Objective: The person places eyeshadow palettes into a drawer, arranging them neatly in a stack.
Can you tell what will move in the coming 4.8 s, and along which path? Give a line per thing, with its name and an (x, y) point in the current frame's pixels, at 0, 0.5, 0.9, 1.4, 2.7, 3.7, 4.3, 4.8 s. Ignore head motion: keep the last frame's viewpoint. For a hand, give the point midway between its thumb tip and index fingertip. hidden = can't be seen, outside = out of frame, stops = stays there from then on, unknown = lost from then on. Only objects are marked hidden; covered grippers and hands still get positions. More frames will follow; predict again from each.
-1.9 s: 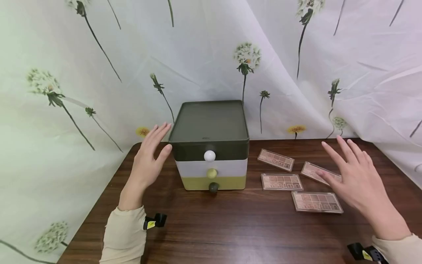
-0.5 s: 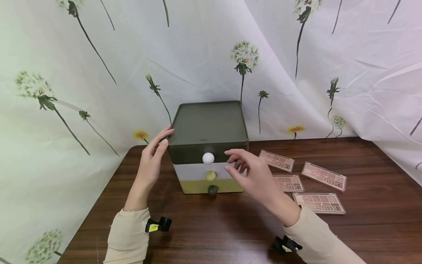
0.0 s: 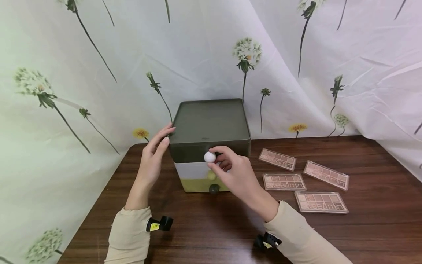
dark green drawer with white knob: (209, 151) (209, 153) (209, 160) (208, 169) (208, 177) stops
right hand: (200, 159) (200, 160) (200, 169) (198, 185) (224, 199) (299, 197) (308, 202) (306, 204)

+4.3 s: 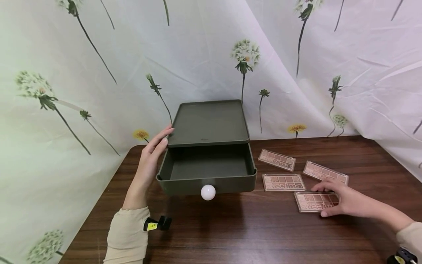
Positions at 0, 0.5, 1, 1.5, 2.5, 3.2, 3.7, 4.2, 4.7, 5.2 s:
pink eyeshadow palette: (320, 202) (319, 203) (320, 197) (316, 179) (269, 161) (217, 158) (206, 165) (205, 171) stops
right hand: (307, 202) (305, 204) (307, 197) (302, 180) (258, 163) (206, 163) (194, 168) (195, 171) (195, 172) (202, 161)

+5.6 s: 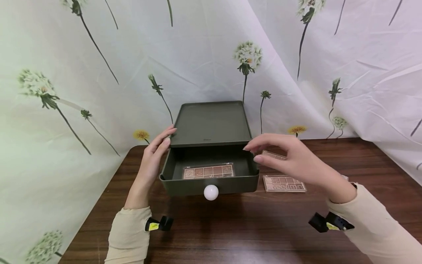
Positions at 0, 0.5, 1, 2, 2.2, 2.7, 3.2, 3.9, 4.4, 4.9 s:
pink eyeshadow palette: (284, 183) (284, 183) (284, 183) (283, 184) (282, 184) (286, 178) (292, 170) (295, 165) (273, 157) (236, 155)
right hand: (243, 155) (269, 160) (272, 174) (271, 185) (272, 185) (276, 179) (280, 170) (284, 168) (262, 163) (226, 159)

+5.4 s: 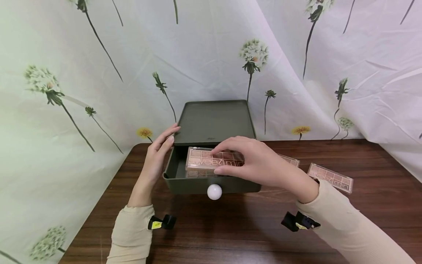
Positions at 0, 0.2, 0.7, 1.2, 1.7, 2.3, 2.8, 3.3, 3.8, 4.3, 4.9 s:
pink eyeshadow palette: (215, 159) (211, 161) (210, 168) stops
right hand: (205, 165) (201, 166) (200, 172) (200, 174) (208, 164) (271, 157) (305, 163) (316, 169) (315, 172) (312, 175) (314, 172)

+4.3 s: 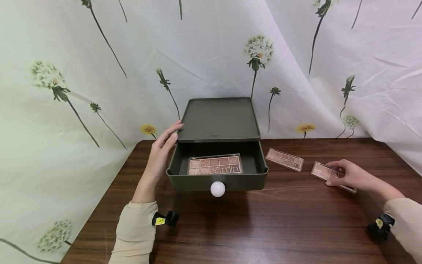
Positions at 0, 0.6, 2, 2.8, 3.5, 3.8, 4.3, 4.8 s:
pink eyeshadow palette: (333, 177) (335, 176) (312, 160) (260, 153) (213, 158) (212, 160) stops
right hand: (316, 174) (318, 171) (299, 163) (244, 156) (199, 164) (197, 165) (196, 169) (200, 159)

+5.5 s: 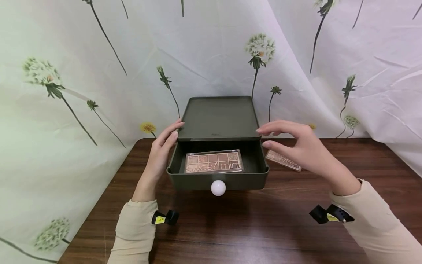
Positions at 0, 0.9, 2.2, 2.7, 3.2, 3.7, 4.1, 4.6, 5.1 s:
pink eyeshadow palette: (284, 161) (284, 161) (282, 159) (287, 153) (294, 152) (296, 153) (272, 157) (233, 153) (216, 158)
right hand: (253, 140) (273, 144) (272, 158) (277, 153) (284, 151) (285, 155) (259, 159) (219, 160) (202, 162)

